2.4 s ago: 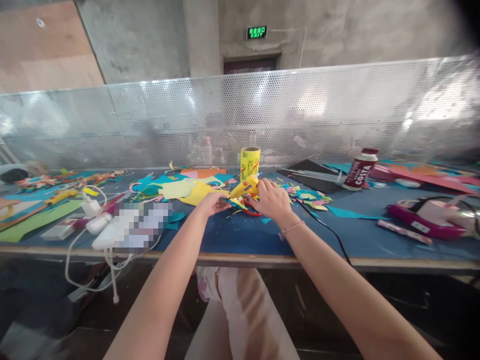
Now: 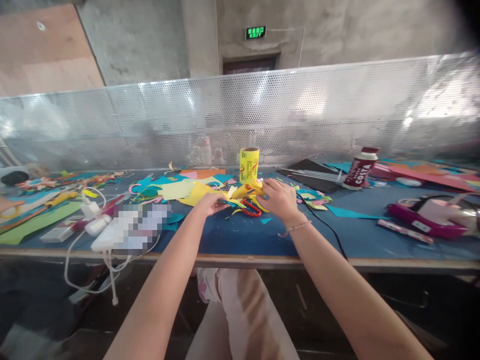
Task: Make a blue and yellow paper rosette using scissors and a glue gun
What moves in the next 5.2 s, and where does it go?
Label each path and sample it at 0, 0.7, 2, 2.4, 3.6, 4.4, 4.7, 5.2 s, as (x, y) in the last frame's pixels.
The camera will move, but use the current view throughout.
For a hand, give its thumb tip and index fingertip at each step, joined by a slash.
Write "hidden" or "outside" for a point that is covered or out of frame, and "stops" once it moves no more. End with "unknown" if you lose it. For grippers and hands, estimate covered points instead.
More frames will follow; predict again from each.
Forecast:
yellow hot glue gun: (249, 188) (250, 187) (249, 185) (253, 181) (257, 177) (265, 174) (266, 176) (258, 178)
blue and yellow paper rosette: (229, 198) (226, 194) (225, 192) (225, 191) (224, 186) (242, 186) (242, 187) (234, 183)
left hand: (228, 199)/(228, 195) (223, 195)/(220, 188) (222, 192)/(221, 185) (220, 194)/(221, 189) (222, 188)/(220, 182) (229, 184)/(229, 188) (235, 191)/(231, 183) (232, 187)/(232, 184)
right hand: (259, 192)/(257, 188) (262, 191)/(260, 187) (259, 191)/(254, 185) (260, 188)/(263, 184) (250, 189)/(259, 181) (254, 184)/(261, 181) (253, 184)/(261, 181) (249, 188)/(258, 182)

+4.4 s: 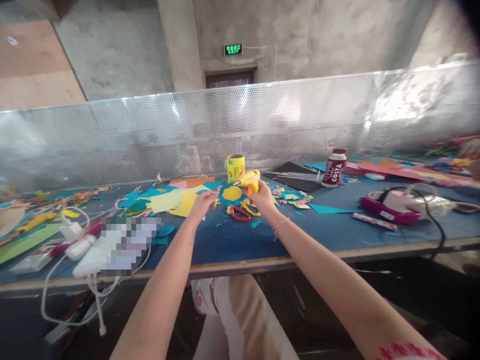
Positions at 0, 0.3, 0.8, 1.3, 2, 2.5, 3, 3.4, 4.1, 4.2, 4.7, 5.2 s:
blue and yellow paper rosette: (230, 193) (229, 194) (222, 191) (216, 190) stops

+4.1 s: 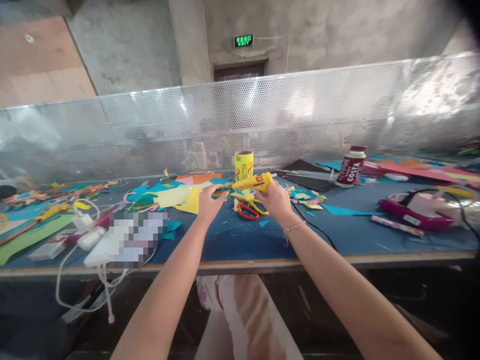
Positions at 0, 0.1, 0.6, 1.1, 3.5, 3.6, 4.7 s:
blue and yellow paper rosette: (224, 188) (224, 188) (224, 189) (222, 190) (219, 205) (220, 204) (233, 216)
left hand: (225, 191)/(225, 188) (225, 191)/(225, 188) (224, 191)/(224, 188) (222, 191)/(221, 188) (217, 202)/(218, 195) (216, 203)/(220, 197) (236, 225)/(239, 216)

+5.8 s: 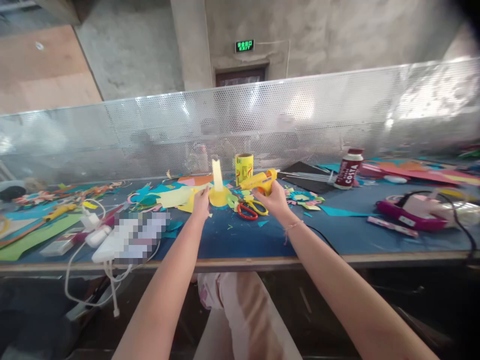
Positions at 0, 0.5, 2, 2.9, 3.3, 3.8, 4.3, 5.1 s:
yellow hot glue gun: (259, 180) (256, 181) (250, 184) stops
blue and yellow paper rosette: (218, 196) (221, 204) (225, 189) stops
left hand: (209, 188)/(212, 191) (222, 203)/(219, 193) (221, 192)/(225, 188) stops

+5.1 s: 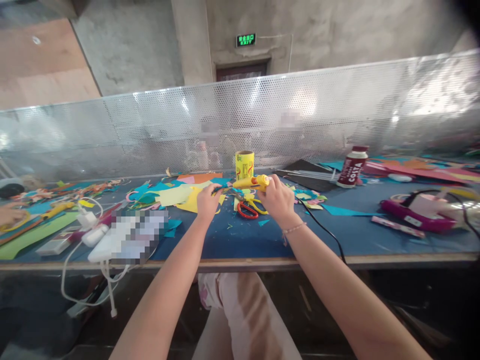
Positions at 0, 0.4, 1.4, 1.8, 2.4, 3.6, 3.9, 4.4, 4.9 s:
right hand: (263, 188)/(264, 184) (262, 188)/(264, 182) (261, 188)/(264, 181) (261, 189)/(264, 181) (260, 190)/(263, 182) (254, 190)/(261, 179) stops

